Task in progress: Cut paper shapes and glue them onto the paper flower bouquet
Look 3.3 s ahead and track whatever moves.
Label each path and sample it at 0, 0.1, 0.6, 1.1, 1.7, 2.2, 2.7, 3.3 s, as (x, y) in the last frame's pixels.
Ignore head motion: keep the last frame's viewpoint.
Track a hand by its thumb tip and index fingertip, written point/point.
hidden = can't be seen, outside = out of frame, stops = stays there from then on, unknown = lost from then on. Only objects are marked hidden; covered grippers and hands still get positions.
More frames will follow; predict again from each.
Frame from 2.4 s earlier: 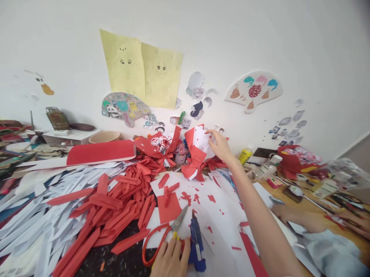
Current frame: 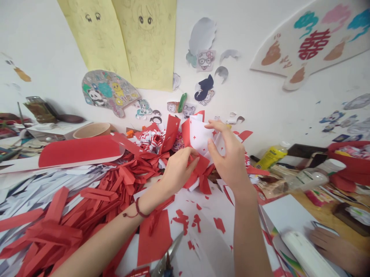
left hand: (197, 158)/(198, 158) (196, 158)/(198, 159) (192, 156)/(193, 157) (204, 142)/(205, 142) (205, 140)/(208, 140) (206, 140)/(207, 140) (205, 139)/(201, 138) (210, 140)/(207, 135)
right hand: (215, 141)/(205, 127) (215, 141)/(205, 127) (219, 139)/(212, 125) (233, 137)/(239, 115) (231, 138)/(237, 117) (229, 139)/(233, 118) stops

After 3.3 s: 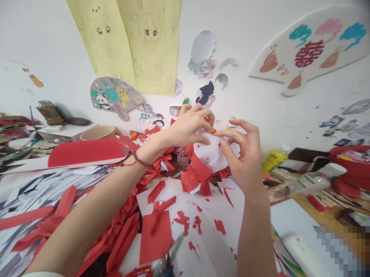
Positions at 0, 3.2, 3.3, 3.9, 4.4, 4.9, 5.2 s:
blue hot glue gun: (168, 271) (168, 271) (168, 271) (168, 271) outside outside outside
left hand: (210, 143)/(208, 138) outside outside outside outside outside outside
right hand: (226, 142)/(231, 122) (269, 243)/(266, 255) (265, 267)/(260, 267) (238, 268)/(228, 253) (239, 261)/(233, 258) (241, 258)/(233, 261) (238, 258)/(231, 259)

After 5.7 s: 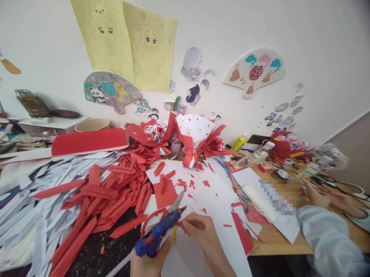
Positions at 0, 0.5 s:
left hand: (171, 234)/(165, 229) (171, 233)/(168, 241)
right hand: (183, 221)/(182, 227) (174, 233)/(171, 235)

